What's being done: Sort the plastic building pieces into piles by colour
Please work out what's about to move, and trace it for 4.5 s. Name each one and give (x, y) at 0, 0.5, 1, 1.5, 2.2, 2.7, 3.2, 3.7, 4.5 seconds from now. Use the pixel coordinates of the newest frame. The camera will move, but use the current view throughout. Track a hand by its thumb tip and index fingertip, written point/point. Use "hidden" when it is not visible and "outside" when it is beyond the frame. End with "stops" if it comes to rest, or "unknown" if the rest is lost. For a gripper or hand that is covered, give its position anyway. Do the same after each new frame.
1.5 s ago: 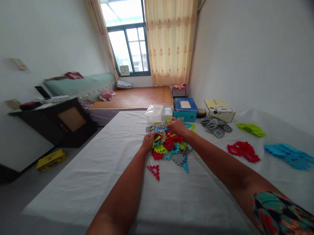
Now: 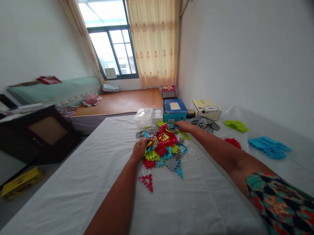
blue plastic piece: (172, 127) (187, 138) hidden hidden hidden hidden hidden hidden hidden
red open-frame piece: hidden hidden hidden hidden (172, 138) (222, 136) hidden hidden hidden
right hand: (173, 125)/(173, 123) (191, 136)/(189, 133) unknown

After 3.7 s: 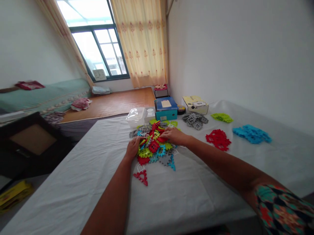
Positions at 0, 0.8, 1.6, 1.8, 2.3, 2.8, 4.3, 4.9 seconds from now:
red square piece: (154, 147) (154, 147) (155, 143) (166, 136) hidden hidden hidden hidden
right hand: (166, 141)/(161, 139) (206, 128)/(205, 125) (157, 145)/(155, 144) (171, 136)/(168, 136) (201, 134)/(199, 131) (164, 153)/(160, 147) (178, 132)/(178, 130) (204, 119)/(203, 115)

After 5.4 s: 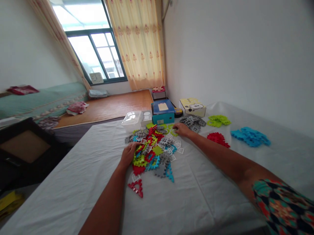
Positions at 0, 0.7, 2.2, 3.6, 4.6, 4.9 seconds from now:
lime green square piece: (157, 150) (157, 150) (157, 150) (157, 150) (205, 121) (223, 117)
right hand: (176, 132)/(173, 130) (178, 138)/(174, 131) (174, 127)/(173, 125) (179, 129)/(176, 127) (203, 120)/(201, 119) (204, 119)/(202, 115)

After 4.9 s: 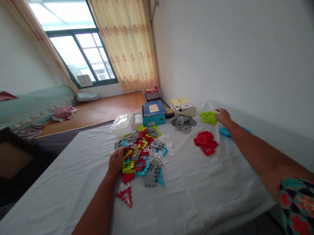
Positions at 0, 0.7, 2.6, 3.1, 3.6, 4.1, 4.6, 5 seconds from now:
red triangle piece: hidden hidden (144, 147) (204, 130) hidden hidden hidden hidden
grey plastic piece: hidden hidden hidden (159, 145) (159, 145) (160, 144) (159, 150) (181, 128)
right hand: (194, 119)/(192, 115) (143, 150)/(143, 142) (146, 150)/(143, 149) (208, 131)/(208, 127) (216, 133)/(214, 130) (159, 148)/(158, 141) (158, 156)/(155, 148) (180, 128)/(180, 125)

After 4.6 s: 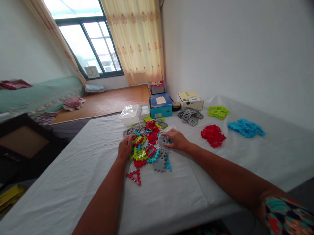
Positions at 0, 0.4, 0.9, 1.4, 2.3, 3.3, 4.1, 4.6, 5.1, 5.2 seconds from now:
grey plastic piece: (164, 140) (187, 121) hidden hidden hidden hidden hidden hidden hidden hidden
grey open-frame piece: hidden (165, 136) (167, 136) (173, 128) hidden hidden hidden hidden hidden hidden
grey plastic piece: hidden hidden hidden hidden (168, 135) (186, 115) hidden hidden hidden hidden
grey square piece: hidden hidden hidden hidden (164, 153) (164, 153) (164, 150) (160, 153) (174, 131) (177, 128)
right hand: (164, 144)/(162, 136) (187, 119)/(186, 117) (168, 142)/(164, 133) (173, 132)/(172, 125) (169, 138)/(167, 131) (186, 119)/(187, 112) (166, 155)/(160, 151) (163, 159)/(158, 149) (176, 129)/(180, 133) (179, 124)/(180, 128)

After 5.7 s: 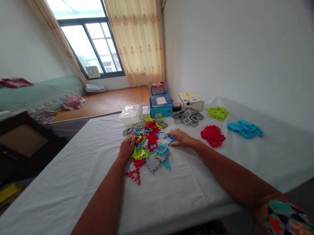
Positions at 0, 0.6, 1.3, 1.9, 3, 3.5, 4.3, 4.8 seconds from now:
blue open-frame piece: (170, 139) (167, 133) (240, 121) hidden hidden hidden hidden hidden
blue open-frame piece: (162, 149) (162, 149) (162, 149) (163, 150) (233, 121) hidden hidden hidden
right hand: (171, 146)/(167, 136) (171, 137)/(163, 130) (241, 116)/(239, 115) (165, 157)/(160, 150) (230, 118)/(226, 117) (209, 125)/(205, 123) (171, 137)/(168, 130) (164, 149)/(160, 143)

